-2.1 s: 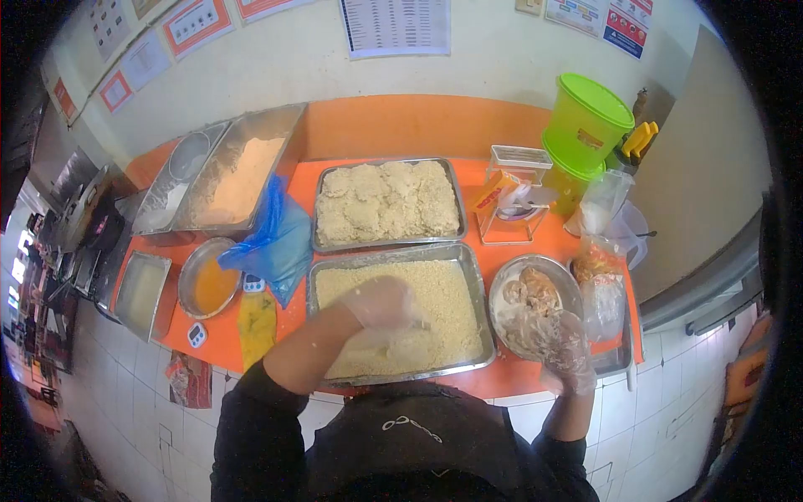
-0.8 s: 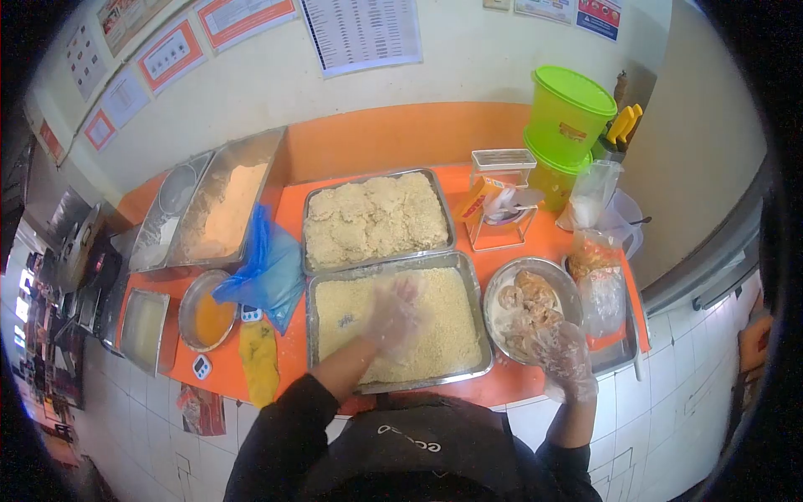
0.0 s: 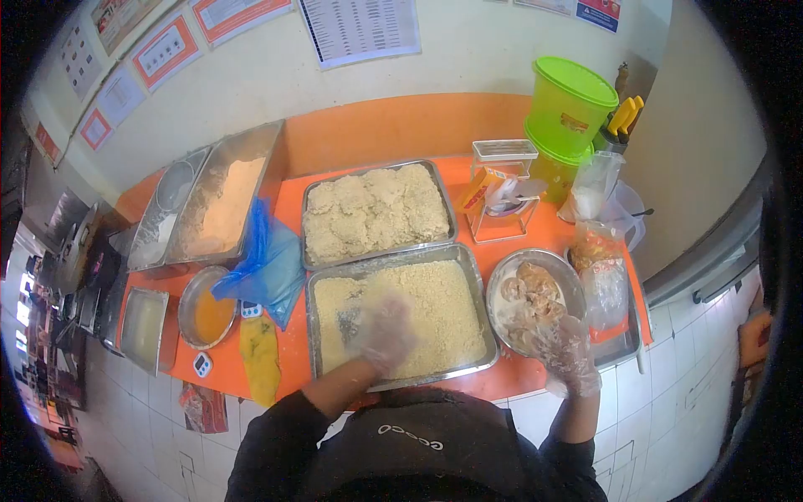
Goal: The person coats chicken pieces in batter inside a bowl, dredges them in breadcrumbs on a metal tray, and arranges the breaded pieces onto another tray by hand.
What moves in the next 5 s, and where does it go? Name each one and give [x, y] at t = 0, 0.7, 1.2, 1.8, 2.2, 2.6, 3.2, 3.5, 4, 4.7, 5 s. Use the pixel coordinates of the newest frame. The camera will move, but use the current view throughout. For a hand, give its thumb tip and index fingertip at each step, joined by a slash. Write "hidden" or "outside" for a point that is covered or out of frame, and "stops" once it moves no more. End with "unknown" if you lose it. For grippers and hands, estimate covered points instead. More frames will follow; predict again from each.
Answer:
chicken piece: [399, 319] [403, 311] [394, 311] [380, 195] [369, 182] [349, 192] stops
left hand: [412, 334]/[404, 306] [419, 309]/[423, 290] [409, 319]/[422, 289] [399, 199]/[400, 172] [390, 162]/[391, 148] [413, 176]/[402, 158] [325, 203]/[323, 187] [254, 334]/[267, 315] [280, 361]/[295, 351] stops
right hand: [539, 344]/[547, 329] [539, 344]/[548, 328] [547, 352]/[554, 338] [547, 340]/[554, 329] [546, 339]/[554, 323] [550, 311]/[553, 301] [520, 316]/[523, 312] [547, 289]/[547, 287] [553, 314]/[552, 303] [550, 284]/[551, 272] [560, 288]/[558, 276]

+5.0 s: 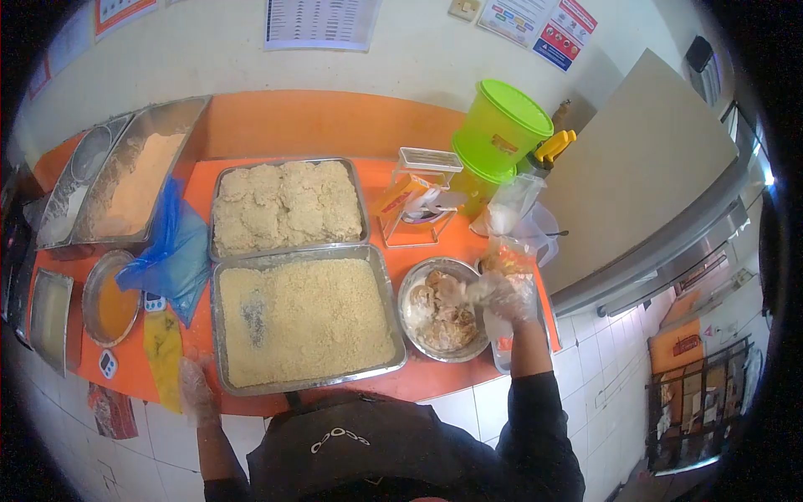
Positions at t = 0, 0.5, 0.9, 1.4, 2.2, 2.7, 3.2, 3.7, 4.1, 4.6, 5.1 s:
chicken piece: hidden hidden hidden [455, 331] [442, 332] [377, 291] [330, 322] stops
left hand: [189, 365]/[197, 353] [190, 365]/[201, 356] [189, 365]/[198, 358] [191, 363]/[199, 358] [189, 364]/[201, 355] [188, 365]/[205, 364] [206, 366]/[209, 364] [208, 372]/[209, 358] [211, 370]/[212, 365] [222, 327]/[222, 316] [239, 349]/[217, 311]
right hand: [473, 296]/[471, 285] [470, 318]/[468, 310] [471, 323]/[466, 313] [455, 309]/[449, 302] [466, 331]/[458, 324] [388, 289]/[386, 279] [437, 322]/[431, 307] [450, 333]/[438, 321] [466, 340]/[450, 328] [493, 384]/[484, 371] [460, 438]/[457, 429]

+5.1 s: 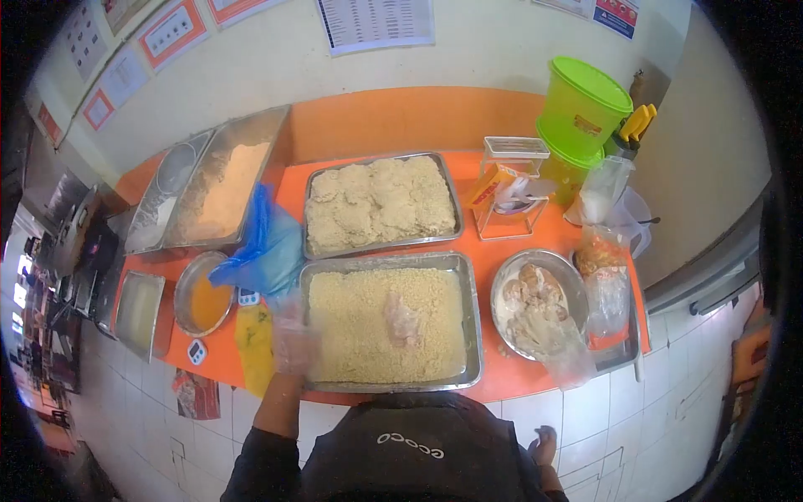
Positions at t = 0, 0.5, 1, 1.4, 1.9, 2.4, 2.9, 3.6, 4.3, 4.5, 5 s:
chicken piece: [401, 320] [401, 320] [401, 320] [401, 320] [437, 318] [434, 316] [430, 318] [424, 316] [417, 314] [418, 314] [424, 310]
left hand: [329, 340]/[309, 305] [381, 336]/[374, 304] [381, 344]/[378, 311] [413, 310]/[406, 274] [460, 288]/[445, 249] [462, 324]/[455, 284] [441, 279]/[428, 254] [405, 286]/[400, 271] [403, 297]/[396, 265] [430, 333]/[431, 293] [464, 309]/[450, 266]
right hand: [538, 442]/[537, 432] [532, 436]/[534, 427] [532, 446]/[534, 437] [532, 436]/[533, 428] [532, 439]/[534, 432] [531, 443]/[532, 435] [534, 435]/[535, 428] [531, 433]/[532, 426] [528, 432]/[529, 425] [529, 436]/[531, 430] [525, 431]/[527, 424]

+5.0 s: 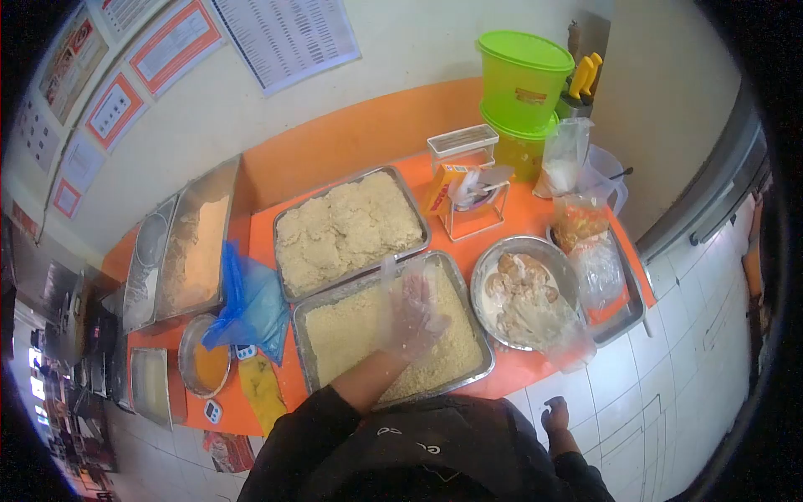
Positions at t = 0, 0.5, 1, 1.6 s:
chicken piece: [409, 326] [404, 326] [406, 332] [389, 283]
left hand: [447, 318]/[422, 279] [393, 294]/[388, 268] [395, 328]/[386, 311] [403, 278]/[403, 248]

